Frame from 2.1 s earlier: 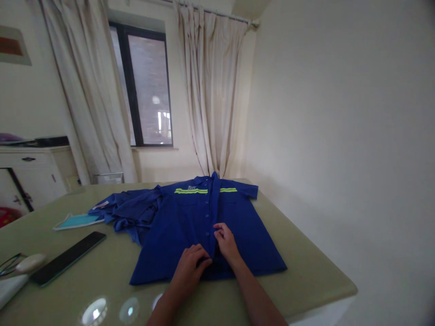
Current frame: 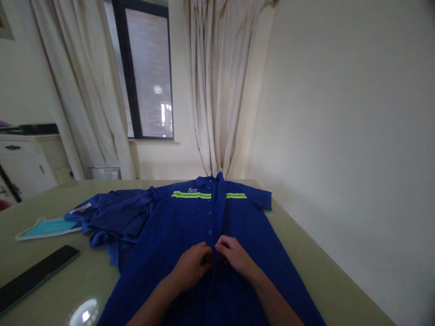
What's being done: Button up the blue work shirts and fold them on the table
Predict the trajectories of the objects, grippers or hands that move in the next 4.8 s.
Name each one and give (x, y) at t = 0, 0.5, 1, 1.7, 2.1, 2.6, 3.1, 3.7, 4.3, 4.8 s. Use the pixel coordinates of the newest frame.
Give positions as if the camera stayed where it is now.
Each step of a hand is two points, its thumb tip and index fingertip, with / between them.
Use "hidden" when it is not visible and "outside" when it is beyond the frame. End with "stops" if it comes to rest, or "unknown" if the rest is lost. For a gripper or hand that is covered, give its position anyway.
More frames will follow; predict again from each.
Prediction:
left hand: (205, 264)/(210, 264) (206, 259)/(212, 263) (207, 262)/(219, 260) (203, 255)/(213, 257) (205, 258)/(210, 260) (207, 258)/(211, 247) (206, 257)/(213, 249) (201, 258)/(210, 258) (207, 259)/(212, 257) (202, 251)/(210, 248)
right hand: (214, 245)/(217, 251) (216, 251)/(220, 247) (220, 246)/(220, 244) (206, 267)/(212, 256) (215, 263)/(212, 260) (215, 248)/(211, 254) (212, 252)/(212, 256) (212, 259)/(210, 258) (212, 256)/(212, 256) (214, 246)/(212, 248)

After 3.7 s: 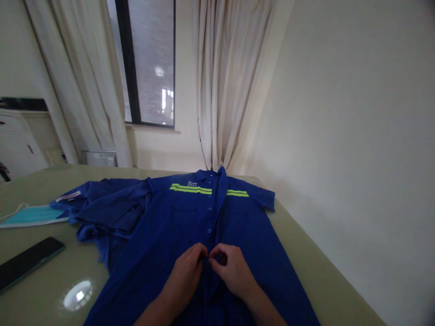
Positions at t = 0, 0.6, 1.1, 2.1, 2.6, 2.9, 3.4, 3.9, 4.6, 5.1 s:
left hand: (199, 259)/(209, 259) (206, 261)/(211, 259) (201, 252)/(209, 248) (207, 241)/(210, 243) (208, 236)/(211, 238) (209, 234)/(214, 237) (215, 230)/(215, 237) (213, 236)/(213, 236) stops
right hand: (211, 261)/(208, 260) (211, 258)/(211, 257) (213, 247)/(211, 249) (217, 241)/(214, 240) (218, 242)/(213, 236) (217, 241)/(213, 237) (215, 236)/(211, 238) (217, 237)/(215, 233) (218, 237)/(216, 238) (218, 236)/(216, 237)

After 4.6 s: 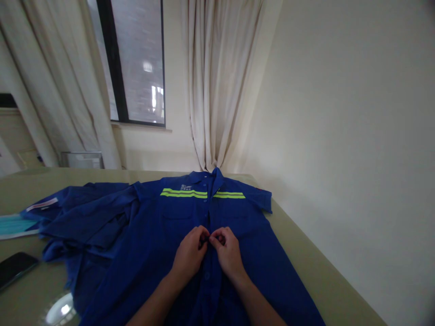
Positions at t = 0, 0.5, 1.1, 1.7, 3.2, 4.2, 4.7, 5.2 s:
blue work shirt with reflective stripes: (207, 241) (210, 242) (206, 255) stops
left hand: (204, 241)/(209, 238) (205, 238)/(209, 241) (200, 256)/(201, 235) (199, 245)/(200, 246) (204, 238)/(208, 241) (202, 242)/(207, 240) (201, 240)/(206, 241) (205, 237)/(207, 231)

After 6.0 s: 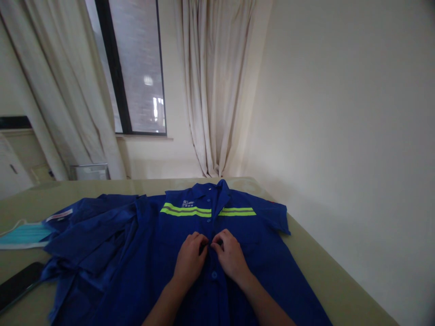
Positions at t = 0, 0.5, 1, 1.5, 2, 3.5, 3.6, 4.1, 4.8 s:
left hand: (204, 245)/(208, 246) (203, 246)/(208, 247) (206, 243)/(207, 247) (205, 246)/(205, 249) (205, 244)/(207, 247) (204, 237)/(205, 232) (205, 234)/(207, 234) (206, 232)/(210, 235) (205, 238)/(207, 239)
right hand: (215, 244)/(212, 244) (212, 243)/(209, 244) (214, 244)/(210, 244) (215, 247)/(211, 246) (215, 244)/(212, 242) (215, 237)/(212, 234) (217, 236)/(213, 233) (214, 230)/(212, 232) (214, 238)/(207, 236)

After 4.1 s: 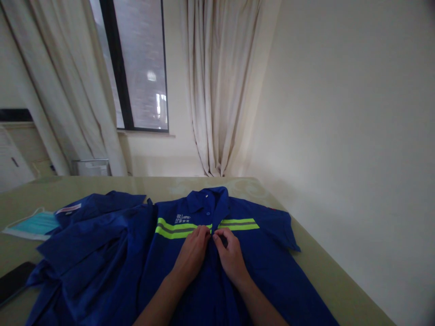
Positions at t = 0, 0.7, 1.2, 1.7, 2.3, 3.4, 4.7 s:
blue work shirt with reflective stripes: (214, 268) (214, 269) (213, 269) (213, 269) (215, 270) (213, 279) (219, 281)
left hand: (206, 235)/(211, 239) (206, 241)/(208, 243) (205, 241)/(210, 241) (208, 240)/(210, 237) (211, 243)/(212, 242) (203, 247)/(208, 232) (205, 232)/(208, 237)
right hand: (215, 234)/(213, 235) (215, 242)/(208, 240) (214, 237)/(209, 241) (215, 243)/(210, 242) (215, 240)/(214, 239) (220, 246)/(215, 232) (215, 231)/(213, 228)

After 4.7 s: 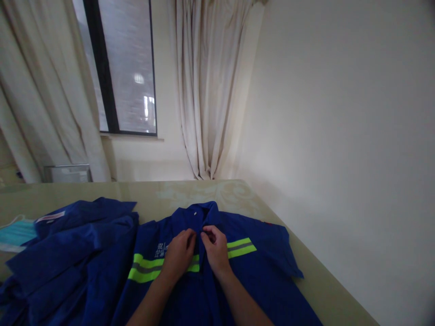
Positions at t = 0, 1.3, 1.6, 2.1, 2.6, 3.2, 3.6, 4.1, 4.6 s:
right hand: (203, 232)/(201, 229) (202, 237)/(197, 233) (202, 240)/(195, 236) stops

